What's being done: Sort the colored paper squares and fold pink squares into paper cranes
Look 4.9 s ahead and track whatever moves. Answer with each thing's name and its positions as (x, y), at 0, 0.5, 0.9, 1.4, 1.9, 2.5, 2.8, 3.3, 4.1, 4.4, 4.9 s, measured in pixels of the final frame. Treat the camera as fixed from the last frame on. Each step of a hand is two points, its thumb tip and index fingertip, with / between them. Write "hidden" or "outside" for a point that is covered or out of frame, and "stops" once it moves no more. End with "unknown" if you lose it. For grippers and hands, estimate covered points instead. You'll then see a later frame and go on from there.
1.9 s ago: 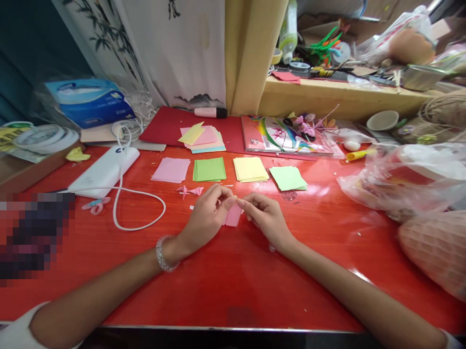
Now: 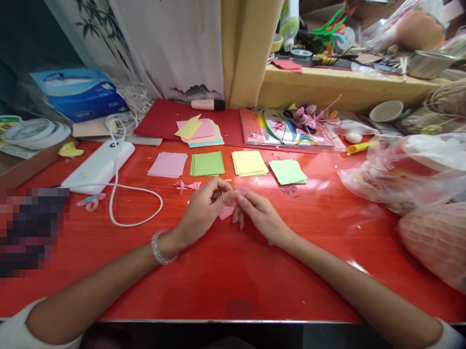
pink origami paper square: (234, 200) (240, 197) (238, 194) (237, 197) (238, 201) (242, 202) (242, 203) (243, 204) stops
left hand: (237, 191)/(230, 196) (242, 197)/(238, 198) (231, 190)/(232, 196) (228, 190)/(229, 188) (232, 196)/(235, 194) (234, 199)/(238, 199) (234, 199)/(237, 200) (236, 200)/(238, 203) (241, 195)/(235, 203) (242, 198)/(236, 207) (241, 197)/(233, 210)
right hand: (237, 196)/(232, 206) (237, 194)/(226, 199) (243, 189)/(236, 207) (241, 189)/(235, 196) (242, 189)/(235, 195) (243, 187)/(236, 194) (241, 188)/(236, 196) (242, 189)/(237, 197) stops

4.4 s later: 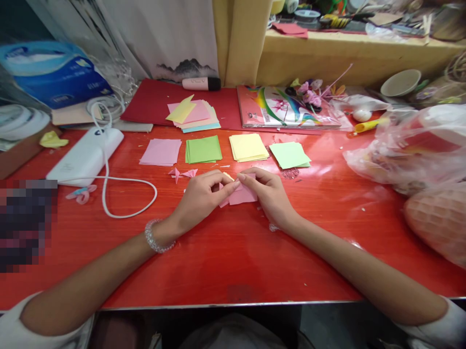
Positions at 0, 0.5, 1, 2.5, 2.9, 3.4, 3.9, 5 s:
pink origami paper square: (242, 192) (242, 193) (244, 193) (233, 186) (230, 187) (230, 189) (232, 190) (232, 197)
left hand: (240, 183)/(234, 194) (239, 183)/(231, 197) (239, 186)/(232, 198) (228, 173)/(222, 186) (229, 172)/(224, 185) (230, 172)/(225, 185) (233, 176)/(227, 188) (233, 180)/(224, 191)
right hand: (240, 175)/(239, 183) (239, 176)/(238, 185) (238, 177)/(238, 183) (240, 178)/(230, 173) (240, 182)/(229, 167) (240, 183)/(228, 176) (237, 179)/(231, 176) (232, 195)/(231, 198)

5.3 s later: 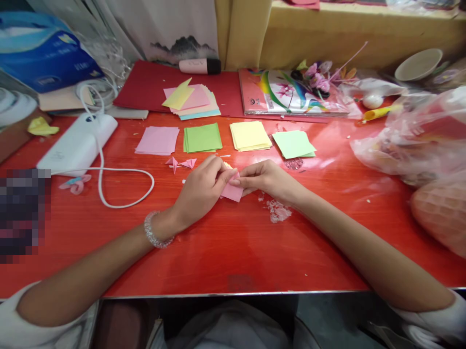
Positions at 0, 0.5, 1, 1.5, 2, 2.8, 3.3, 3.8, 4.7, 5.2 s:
pink origami paper square: (233, 188) (231, 192) (233, 189) (232, 177) (244, 174) (238, 173) (239, 180) (234, 181) (236, 185) (236, 188)
left hand: (235, 170)/(224, 182) (239, 173)/(233, 183) (238, 170)/(232, 180) (231, 160)/(226, 169) (241, 172)/(233, 180) (233, 162)/(228, 177) (236, 166)/(229, 180) (236, 168)/(229, 181) (240, 171)/(231, 184) (237, 171)/(228, 185)
right hand: (231, 184)/(230, 187) (228, 190)/(238, 196) (232, 180)/(239, 191) (239, 167)/(248, 177) (242, 164)/(240, 169) (247, 166)/(242, 157) (244, 164)/(241, 172) (238, 171)/(228, 172) (235, 181)/(232, 183) (232, 185)/(236, 190)

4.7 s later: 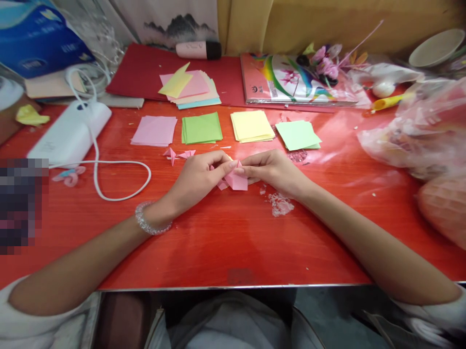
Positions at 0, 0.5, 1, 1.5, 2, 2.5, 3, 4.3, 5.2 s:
pink origami paper square: (237, 177) (236, 180) (235, 176) (240, 153) (237, 161) (238, 163) (236, 160) (238, 165) (237, 168)
left hand: (241, 162)/(231, 176) (238, 162)/(228, 178) (236, 158)/(230, 168) (231, 153)/(222, 160) (237, 159)/(231, 157) (235, 159)/(231, 153) (229, 157)/(235, 143) (228, 158)/(235, 157) (235, 157)/(235, 156)
right hand: (236, 172)/(232, 175) (233, 177)/(237, 182) (235, 170)/(239, 177) (241, 161)/(237, 167) (242, 158)/(237, 162) (245, 157)/(241, 152) (247, 157)/(242, 155) (246, 159)/(238, 155) (241, 161)/(239, 160)

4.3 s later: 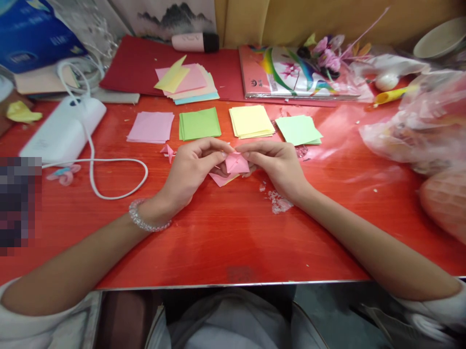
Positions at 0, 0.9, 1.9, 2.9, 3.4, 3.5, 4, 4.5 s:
left hand: (227, 154)/(233, 153) (234, 153)/(234, 152) (231, 158)/(236, 149) (230, 162)/(236, 151) (233, 162)/(235, 144) (233, 162)/(234, 144) (234, 157)/(232, 148) (231, 153)/(223, 150)
right hand: (246, 155)/(237, 151) (240, 158)/(238, 157) (247, 153)/(242, 153) (240, 152)/(236, 160) (240, 156)/(237, 158) (239, 157)/(237, 159) (235, 163)/(237, 165) (236, 160)/(237, 169)

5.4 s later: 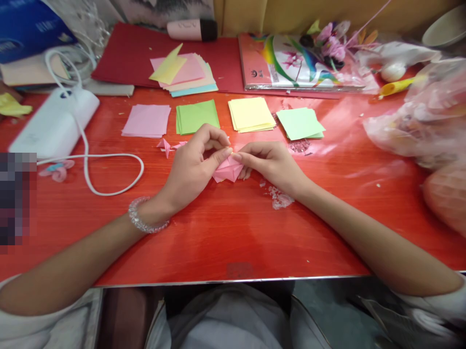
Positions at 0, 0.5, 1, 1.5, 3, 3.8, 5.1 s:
pink origami paper square: (231, 167) (231, 168) (237, 156) (236, 150) (233, 152) (236, 148) (236, 147)
left hand: (232, 151)/(228, 149) (232, 153)/(235, 147) (233, 149)/(237, 148) (235, 153)/(232, 150) (234, 148)/(230, 153) (231, 150)/(239, 137) (235, 151)/(242, 141)
right hand: (235, 155)/(236, 169) (237, 148)/(236, 167) (241, 145)/(239, 153) (240, 151)/(238, 145) (236, 152)/(240, 157) (242, 147)/(241, 144) (245, 147)/(245, 139)

